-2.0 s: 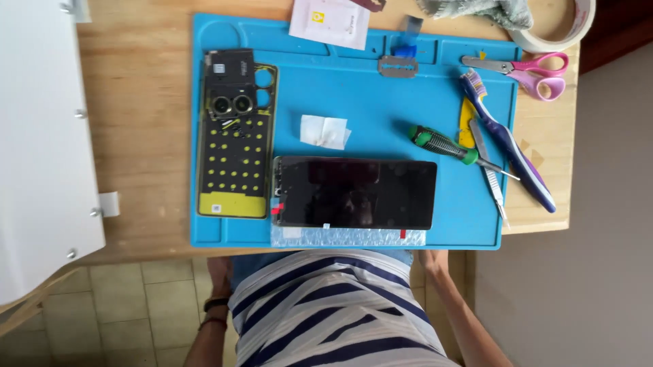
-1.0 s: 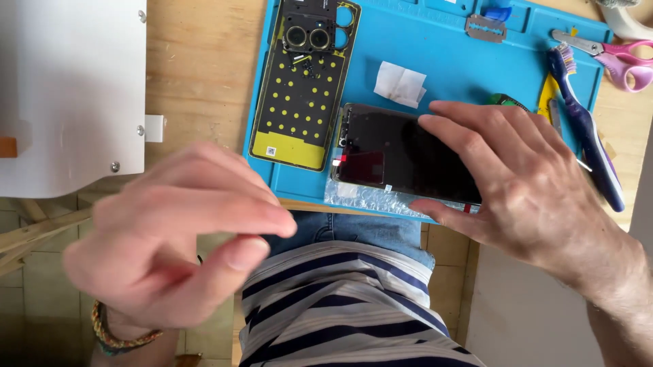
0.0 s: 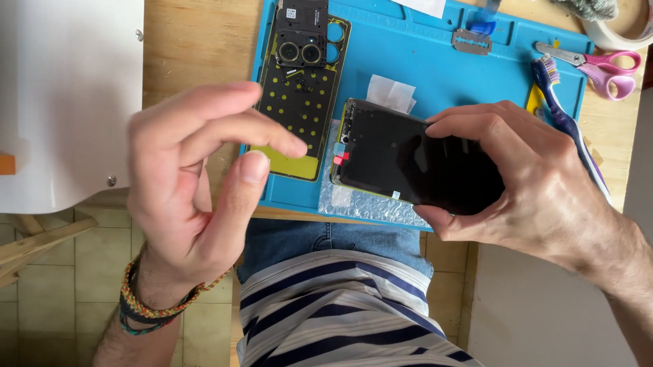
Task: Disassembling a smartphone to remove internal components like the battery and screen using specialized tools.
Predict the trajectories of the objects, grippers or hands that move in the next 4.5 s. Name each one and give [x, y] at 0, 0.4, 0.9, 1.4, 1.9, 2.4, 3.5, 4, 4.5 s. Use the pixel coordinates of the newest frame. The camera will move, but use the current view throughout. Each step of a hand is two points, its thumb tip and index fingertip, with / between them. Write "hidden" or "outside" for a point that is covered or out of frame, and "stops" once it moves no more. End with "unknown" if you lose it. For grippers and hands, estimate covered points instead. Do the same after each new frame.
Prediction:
opened smartphone with yellow frame: [420, 158] [444, 154] [455, 130] [443, 203] [406, 193] stops
small white wipe: [391, 94] [391, 94] [391, 94] [391, 94] [391, 94] [391, 94] hidden outside outside
green and black screwdriver: [521, 130] [521, 130] [521, 130] [521, 130] [521, 130] [521, 130] [637, 36] outside [652, 38]
purple and white toothbrush: [569, 127] [569, 127] [569, 127] [569, 127] [569, 127] [569, 127] [569, 127] [569, 127] [628, 137]
phone battery with white label: hidden hidden [464, 156] [451, 215] [423, 195] stops
left hand: [259, 157]/[248, 106] [388, 183]/[361, 83] [400, 169]/[421, 69] [411, 132]/[475, 120] [381, 242]/[375, 130] [382, 246]/[358, 134] outside outside outside
right hand: [428, 200]/[438, 131] [457, 176]/[435, 130] [516, 124]/[416, 118] [492, 191]/[417, 152] [424, 189]/[400, 174] [511, 172]/[515, 119] [593, 57]/[609, 24] [592, 80]/[616, 68] [578, 153]/[591, 134]

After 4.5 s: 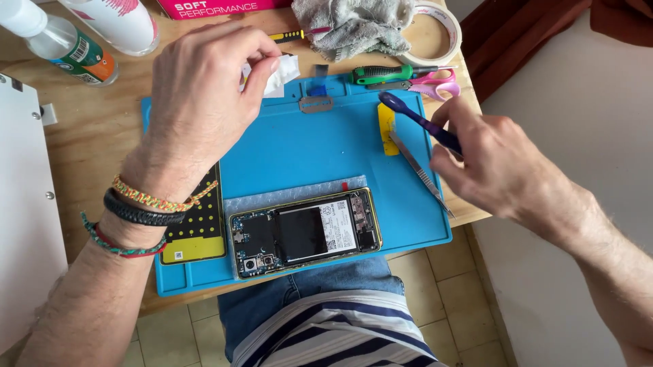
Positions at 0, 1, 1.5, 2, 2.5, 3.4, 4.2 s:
small white wipe: [281, 71] [214, 240] [219, 235] [251, 216] [202, 203] [227, 145] [222, 158]
purple and white toothbrush: [439, 133] [177, 51] [182, 78] [194, 75] stops
slim metal tweezers: [421, 174] [167, 63] hidden hidden hidden hidden hidden
flat yellow pry tool: [388, 129] [388, 129] [388, 129] [379, 134] [352, 128] [286, 80] [286, 80]
left hand: [271, 58]/[266, 66] [197, 231]/[198, 229] [199, 226]/[203, 224] [231, 204]/[237, 204] [183, 192]/[187, 193] [213, 132]/[213, 140] [201, 147]/[203, 148]
right hand: [432, 151]/[437, 132] [215, 56]/[207, 43] [215, 74]/[193, 59] [394, 149]/[403, 125] [381, 131]/[384, 124] [387, 89]/[392, 90] [308, 103]/[308, 98]

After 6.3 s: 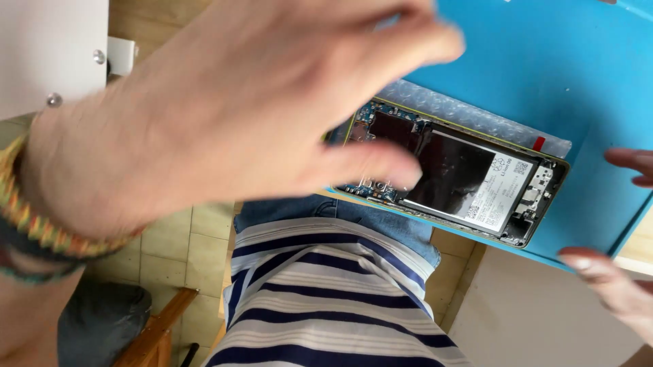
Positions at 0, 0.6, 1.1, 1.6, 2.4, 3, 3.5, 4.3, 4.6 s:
opened smartphone with yellow frame: [449, 173] [446, 175] [449, 174] [490, 148] [500, 130] stops
bubble wrap packet with red tab: [474, 116] [463, 121] [470, 121] [512, 87] [502, 58] stops
phone battery with white label: [469, 181] [469, 186] [465, 182] [509, 159] [518, 142] stops
left hand: [353, 228]/[386, 67] [366, 209]/[410, 78] [365, 182]/[388, 93] [391, 145]/[427, 65] [444, 162]/[488, 55] [475, 215]/[465, 105] [465, 220]/[457, 109] [438, 238]/[434, 101] [426, 241]/[432, 106]
right hand: [568, 241]/[607, 155] [461, 245]/[529, 142] [464, 243]/[534, 128] [506, 200]/[601, 93] [485, 238]/[553, 168] [520, 233]/[530, 135] [550, 109]/[602, 63] [485, 103]/[526, 8] [483, 103]/[520, 20]

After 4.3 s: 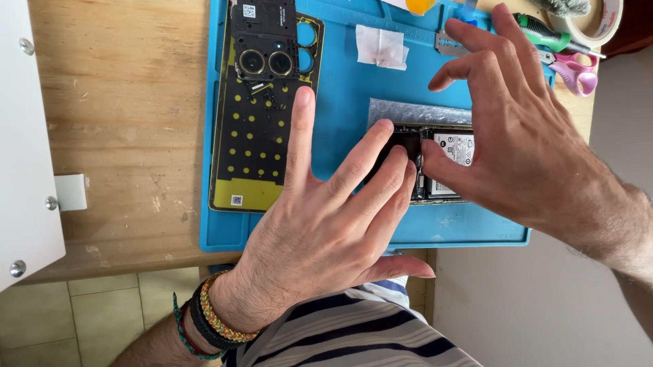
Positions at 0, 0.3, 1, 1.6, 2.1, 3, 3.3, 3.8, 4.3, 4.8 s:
phone battery with white label: [457, 163] [457, 163] [457, 163] [457, 163] [457, 163] [457, 171] [457, 170] [478, 181] [490, 186] [515, 133]
left hand: [449, 278]/[401, 163] [444, 285]/[401, 168] [438, 293]/[390, 181] [448, 279]/[394, 179] [457, 284]/[431, 150] [461, 285]/[434, 150] [465, 282]/[431, 150] [449, 227]/[443, 149] [495, 208]/[515, 133] [547, 274]/[521, 65]
right hand: [432, 148]/[443, 82] [430, 150]/[439, 89] [466, 121]/[456, 88] [430, 132]/[445, 127] [453, 107]/[449, 130] [447, 125]/[449, 133] [445, 135]/[447, 133] [468, 161]/[478, 136] [496, 182]/[502, 142] [516, 206]/[562, 89]

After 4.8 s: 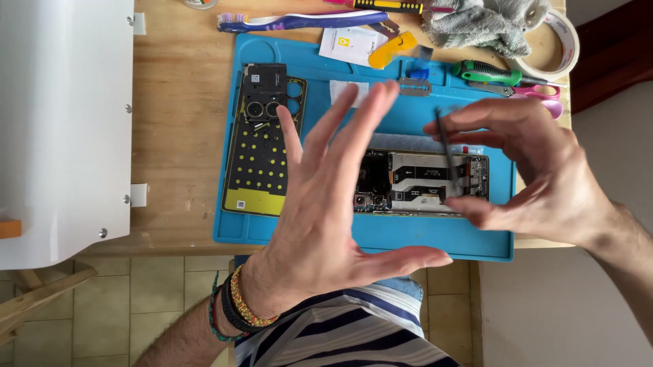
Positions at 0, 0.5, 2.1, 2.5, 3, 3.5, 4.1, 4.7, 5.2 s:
phone battery with white label: [448, 153] [464, 90] [340, 82] stops
left hand: [446, 257]/[377, 101] [507, 317]/[472, 115] [299, 218]/[309, 218] [300, 225]/[314, 223] [361, 202]/[352, 161] [422, 195]/[408, 170] [383, 219]/[367, 188] [376, 205]/[358, 182] [373, 205]/[357, 184]
right hand: [454, 213]/[465, 116] [513, 97]/[430, 73] unknown

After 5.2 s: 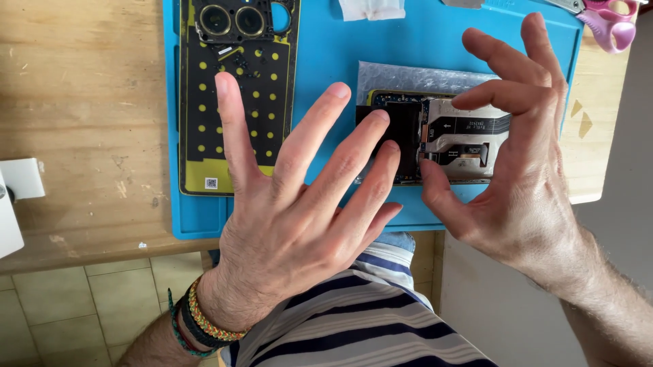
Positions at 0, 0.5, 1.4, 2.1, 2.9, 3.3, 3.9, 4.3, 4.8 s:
opened smartphone with yellow frame: [454, 139] [454, 139] [454, 139] [454, 139] [454, 139] [454, 139] [454, 139] [454, 139] [473, 132]
left hand: [407, 183]/[384, 152] [410, 188]/[379, 154] [348, 184]/[364, 169] [352, 182]/[367, 169] [429, 199]/[396, 156] [431, 198]/[398, 158] [430, 196]/[401, 154] [461, 173]/[533, 87] [453, 185]/[482, 101]
right hand: [432, 161]/[466, 105] [428, 155]/[442, 90] [427, 158]/[408, 105] [448, 164]/[446, 138] [451, 153]/[460, 155] [495, 154]/[481, 139] [573, 150]/[548, 135] [569, 166]/[551, 148] [601, 149]/[586, 140]

